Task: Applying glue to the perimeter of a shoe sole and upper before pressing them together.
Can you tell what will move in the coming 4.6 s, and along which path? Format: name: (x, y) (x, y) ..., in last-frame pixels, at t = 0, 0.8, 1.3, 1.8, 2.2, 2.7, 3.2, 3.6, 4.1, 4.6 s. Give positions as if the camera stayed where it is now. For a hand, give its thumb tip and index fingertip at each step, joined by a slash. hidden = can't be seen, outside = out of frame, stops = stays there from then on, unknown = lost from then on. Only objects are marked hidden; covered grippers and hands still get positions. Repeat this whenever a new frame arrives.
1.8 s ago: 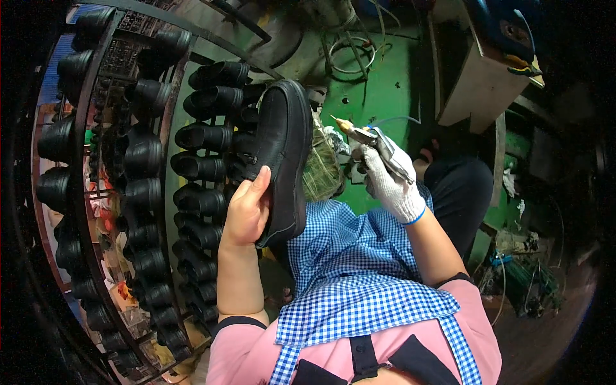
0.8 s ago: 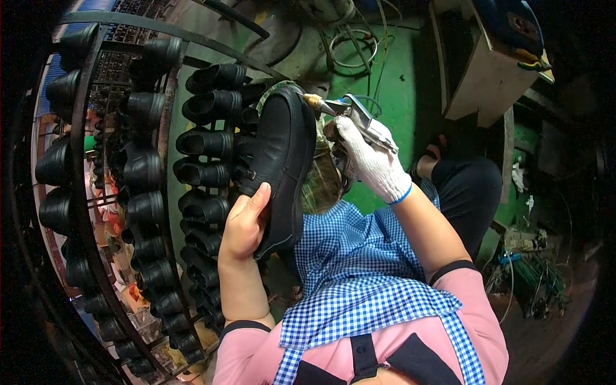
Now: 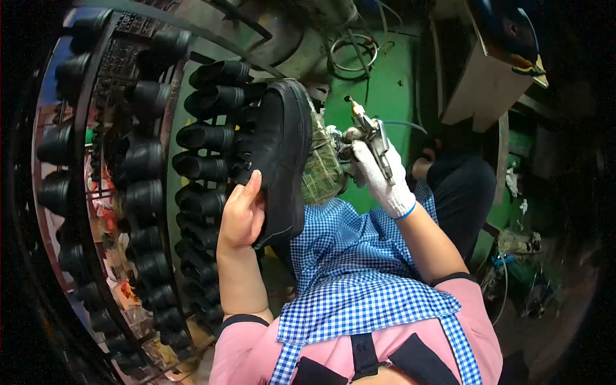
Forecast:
black leather shoe: (280, 161) (214, 353) (139, 352) (143, 347) (136, 353) (142, 350) hidden hidden hidden hidden
metal glue gun with hose: (373, 137) (377, 103) (378, 103) (382, 111) (380, 102) (410, 102) (534, 219) (546, 324) (538, 345) (554, 327)
left hand: (250, 174)/(270, 177) (216, 377)/(212, 369) (124, 358)/(131, 354) (118, 347)/(128, 348) (126, 354)/(126, 353) (135, 359)/(132, 363) (239, 196)/(234, 176) (347, 129)/(349, 103) (401, 154)/(413, 134) unknown
right hand: (355, 144)/(353, 124) (361, 106)/(358, 85) (358, 107)/(367, 78) (360, 113)/(370, 81) (359, 109)/(370, 80) (394, 106)/(398, 80) (529, 223)/(538, 196) (544, 337)/(558, 309) (537, 348)/(536, 342) (549, 340)/(555, 321)

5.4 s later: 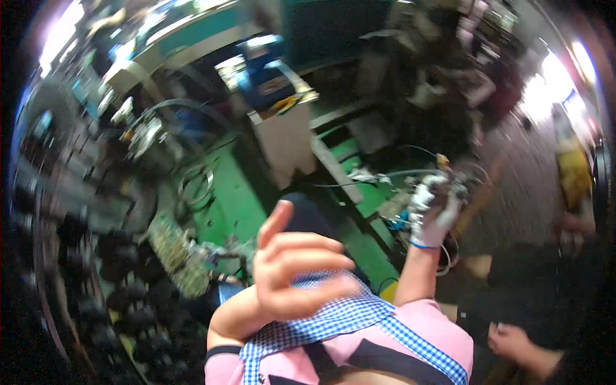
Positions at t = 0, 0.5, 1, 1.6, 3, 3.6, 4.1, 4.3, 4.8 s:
metal glue gun with hose: (449, 184) (415, 205) (368, 236) (362, 241) (292, 220) (288, 217) (299, 216) (302, 216) (295, 226)
left hand: (333, 280)/(344, 282) (347, 222)/(339, 188) (339, 216)/(338, 215) (337, 226)/(343, 219) (276, 206)/(286, 199) (275, 204)/(285, 198) (280, 206)/(292, 201) (283, 208)/(295, 202) (277, 219)/(288, 211)
right hand: (458, 187)/(443, 174) (437, 201)/(405, 188) (386, 225)/(359, 226) (373, 238)/(355, 231) (406, 229)/(412, 223) (420, 251)/(427, 249) (401, 252)/(406, 249) (379, 244)/(382, 240) (344, 259)/(347, 256)

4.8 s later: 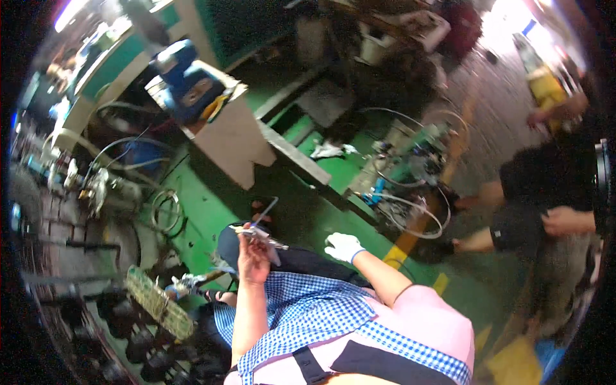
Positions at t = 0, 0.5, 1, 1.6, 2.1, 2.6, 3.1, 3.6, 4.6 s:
metal glue gun with hose: (260, 238) (267, 240) (266, 243) (261, 252) (276, 245) (197, 243) (216, 268) (222, 278) (223, 258)
metal shoe stand with tape-wrapped pad: (160, 303) (160, 303) (160, 303) (160, 303) (160, 303) (186, 296) (233, 307) (249, 330) (213, 376)
left hand: (239, 236)/(248, 223) (246, 241)/(254, 229) (246, 247)/(254, 234) (245, 256)/(251, 238) (249, 274)/(235, 253) (173, 314)/(180, 301) (190, 309)/(196, 305) (209, 329)/(208, 328) (195, 341)/(192, 335)
right hand: (326, 250)/(329, 245) (295, 210)/(291, 191) (225, 151)/(228, 132) (272, 280)/(254, 250) (275, 260)/(264, 250) (202, 258)/(190, 243) (210, 282)/(213, 283) (215, 293)/(218, 290) (212, 281)/(211, 280)

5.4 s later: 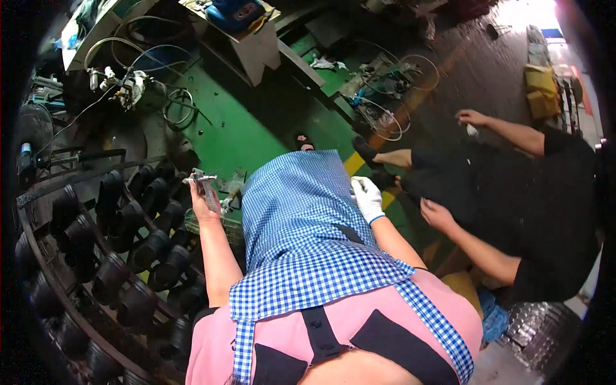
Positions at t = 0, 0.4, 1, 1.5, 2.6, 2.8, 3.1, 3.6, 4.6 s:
metal glue gun with hose: (204, 187) (227, 206) (244, 254) (258, 264) (263, 197) (261, 194) (257, 200) (249, 208) (226, 230)
small stool with yellow legs: (306, 169) (306, 169) (306, 169) (306, 169) (277, 227) (279, 228) (282, 244) (299, 257) hidden
left hand: (190, 181)/(196, 174) (211, 198)/(215, 191) (235, 252)/(236, 242) (251, 265)/(249, 260) (251, 239)/(256, 238) (255, 240)/(259, 241) (271, 263)/(270, 263) (297, 263)/(300, 260) (210, 222)/(211, 212)
right hand: (353, 182)/(351, 179) (357, 207)/(359, 205) (352, 214)/(357, 212) (319, 210)/(323, 204) (268, 203)/(262, 199) (265, 199)/(260, 195) (260, 205)/(257, 202) (253, 213)/(245, 208) (260, 211)/(260, 198)

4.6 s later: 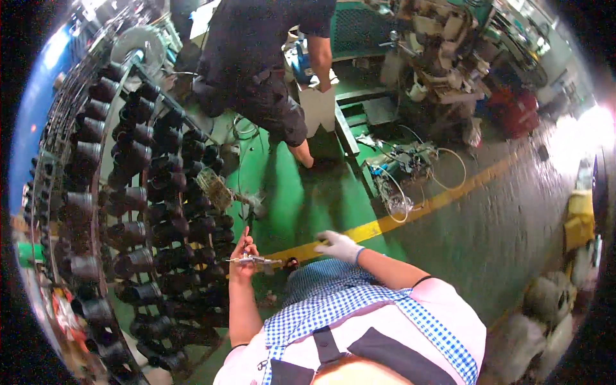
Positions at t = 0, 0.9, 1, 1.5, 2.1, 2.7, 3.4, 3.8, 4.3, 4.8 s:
metal glue gun with hose: (256, 261) (249, 259) (249, 258) (250, 258) (252, 254) (252, 259) (258, 257) (260, 247) stops
left hand: (240, 239)/(247, 229) (240, 235)/(241, 240) (239, 236)/(240, 240) (243, 233)/(243, 240) (245, 230)/(245, 235) (251, 238)/(250, 233) (257, 235)/(255, 229) (262, 229)/(261, 226) (263, 228)/(263, 230) (264, 227)/(264, 231)
right hand: (318, 251)/(320, 237) (364, 309)/(364, 309) (364, 310)/(364, 310) (358, 326)/(358, 326) (340, 333)/(340, 332) (332, 337)/(331, 337) (332, 345)/(332, 347) (331, 344)/(330, 346) (333, 339)/(332, 340) (337, 333)/(335, 336)

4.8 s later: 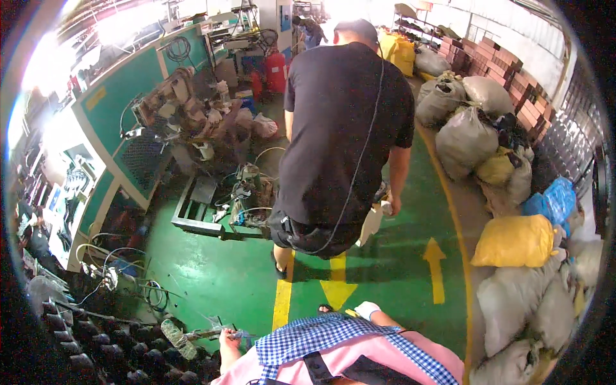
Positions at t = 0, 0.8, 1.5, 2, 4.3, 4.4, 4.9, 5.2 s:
metal glue gun with hose: (241, 338) (252, 345) (259, 344) (257, 340) (250, 344) (247, 341) stops
left hand: (224, 327)/(226, 329) (230, 334)/(229, 334) (238, 335)/(235, 335) (238, 332)/(234, 331) (226, 340)/(223, 341) (223, 339)/(220, 340) stops
right hand: (353, 311)/(358, 314) (352, 303)/(354, 305) (356, 304)/(360, 304) (355, 302)/(359, 301) (351, 300)/(354, 298) (350, 300)/(353, 298) (346, 296)/(349, 296) (344, 296)/(348, 296)

